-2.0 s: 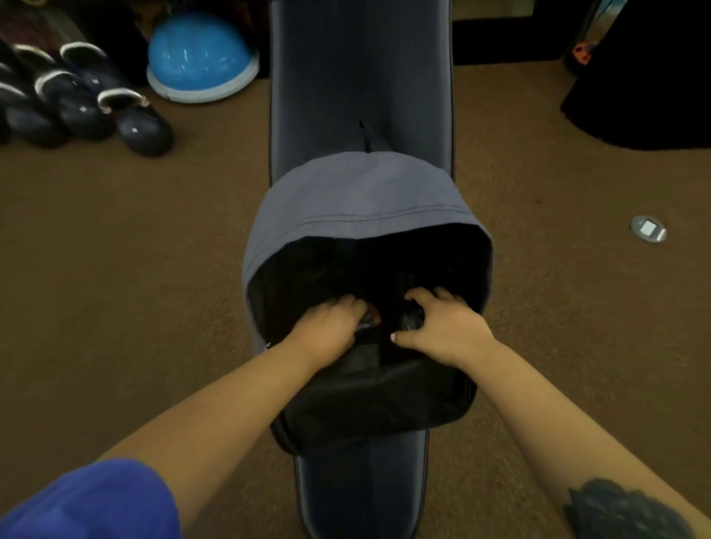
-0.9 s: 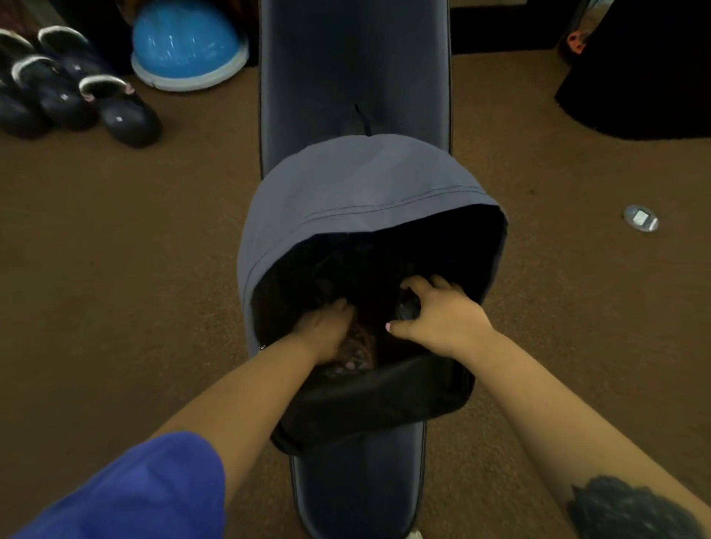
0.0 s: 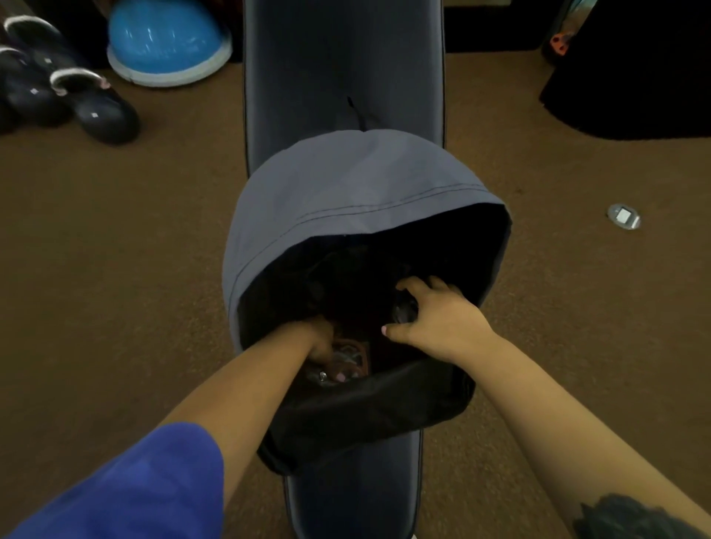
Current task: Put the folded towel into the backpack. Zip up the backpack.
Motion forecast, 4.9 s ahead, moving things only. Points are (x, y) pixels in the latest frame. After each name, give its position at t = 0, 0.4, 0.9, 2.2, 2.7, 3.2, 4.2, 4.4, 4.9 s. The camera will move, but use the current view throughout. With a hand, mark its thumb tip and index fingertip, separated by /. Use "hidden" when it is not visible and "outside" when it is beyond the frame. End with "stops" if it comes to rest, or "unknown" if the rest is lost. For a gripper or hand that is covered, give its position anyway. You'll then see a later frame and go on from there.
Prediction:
gray-blue JanSport backpack: (361, 291) (361, 291) (361, 291) (359, 305) (366, 331) (353, 318) (344, 293) stops
brown patterned pouch: (341, 362) (340, 369) (336, 356) (320, 358) (320, 358) hidden hidden hidden hidden
bottle with black lid: (408, 309) (405, 309) (406, 315) (415, 322) (415, 322) hidden hidden hidden hidden
left hand: (341, 382)/(331, 333) (336, 391)/(324, 359) (341, 363)/(329, 327) (262, 395)/(223, 391) (253, 436)/(253, 434) (239, 361)/(228, 356) (250, 362)/(257, 354) (252, 356)/(258, 353) (246, 348)/(259, 354)
right hand: (381, 323)/(398, 276) (379, 324)/(395, 276) (380, 330)/(395, 275) (479, 376)/(492, 338) (486, 397)/(495, 384) (373, 413)/(369, 341) (373, 274)/(393, 296) stops

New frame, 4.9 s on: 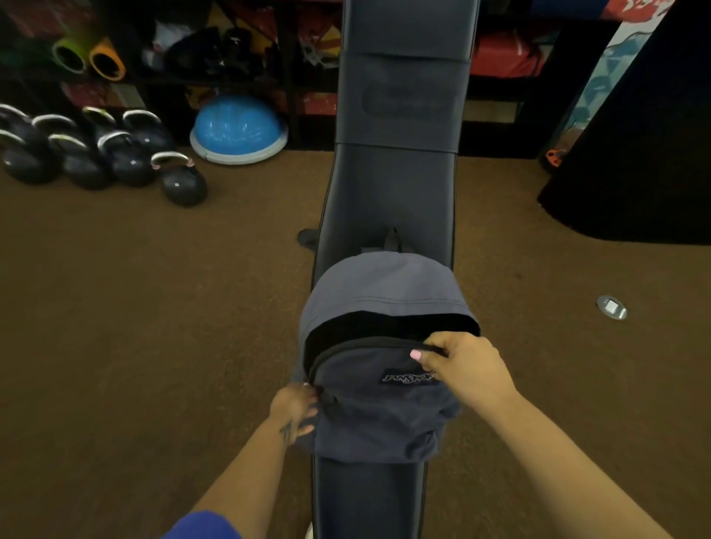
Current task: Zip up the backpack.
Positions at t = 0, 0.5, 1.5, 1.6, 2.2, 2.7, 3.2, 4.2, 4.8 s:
gray-blue JanSport backpack: (386, 356) (390, 356) (391, 349) (393, 348) (390, 342) (386, 341) (386, 342) (379, 338) (380, 342)
left hand: (311, 386)/(318, 392) (293, 384)/(305, 392) (293, 393)/(291, 391) (294, 385)/(297, 385) (301, 374)/(299, 366) (290, 356)/(293, 358) (295, 352)/(296, 365) (303, 359)/(291, 364) (303, 347)/(300, 350)
right hand: (412, 350)/(421, 361) (396, 349)/(404, 318) (294, 402)/(294, 393) (292, 400)/(294, 392) (308, 368)/(315, 379) (301, 361)/(299, 343) (305, 370)/(309, 360) (325, 341)/(330, 351) (330, 335)/(338, 351)

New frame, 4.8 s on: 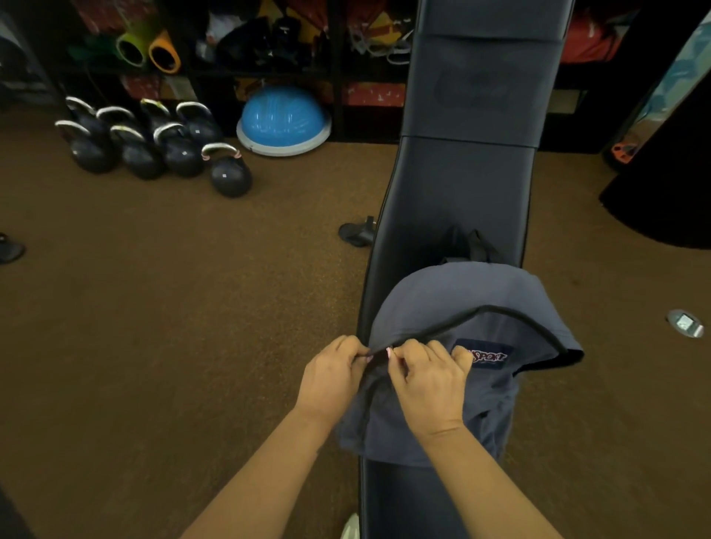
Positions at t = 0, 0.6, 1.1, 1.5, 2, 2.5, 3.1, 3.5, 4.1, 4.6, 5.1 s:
gray-blue JanSport backpack: (455, 358) (454, 356) (450, 358) (453, 355) (455, 355) (458, 356) (459, 358) (464, 354) (462, 359) (467, 360) (474, 354)
left hand: (366, 355)/(363, 357) (389, 338)/(396, 323) (392, 322)/(391, 328) (416, 318)/(420, 306) (419, 308)/(420, 309) (444, 313)/(457, 297) (437, 298)/(439, 306) (441, 321)/(438, 312) (425, 326)/(425, 310) (423, 321)/(418, 314) (451, 293)/(447, 301)
right hand: (400, 346)/(407, 364) (400, 342)/(402, 356) (421, 323)/(426, 345) (421, 323)/(422, 346) (451, 314)/(452, 333) (446, 324)/(445, 336) (452, 317)/(454, 325) (467, 299)/(472, 304) (456, 301)/(463, 304) (471, 309)/(478, 315) (467, 310)/(476, 314)

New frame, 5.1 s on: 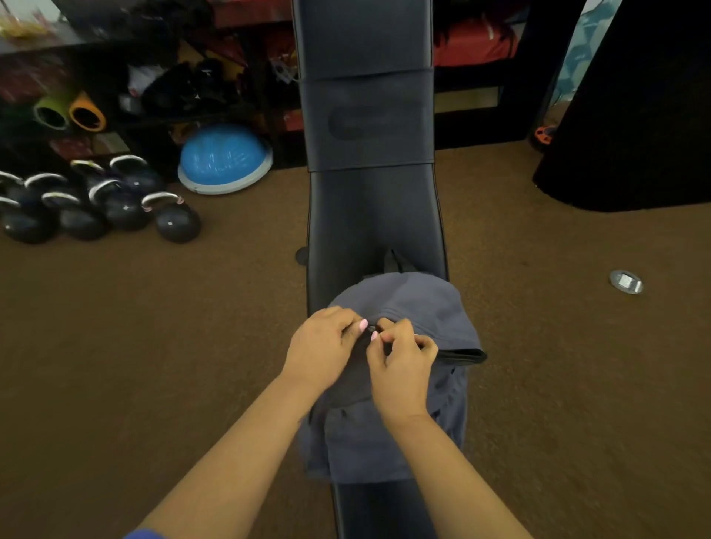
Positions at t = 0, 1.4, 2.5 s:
left hand: (362, 320)/(362, 327) (456, 317)/(454, 304) (448, 324)/(447, 311)
right hand: (376, 334)/(381, 338) (472, 319)/(479, 334) (453, 361)/(469, 336)

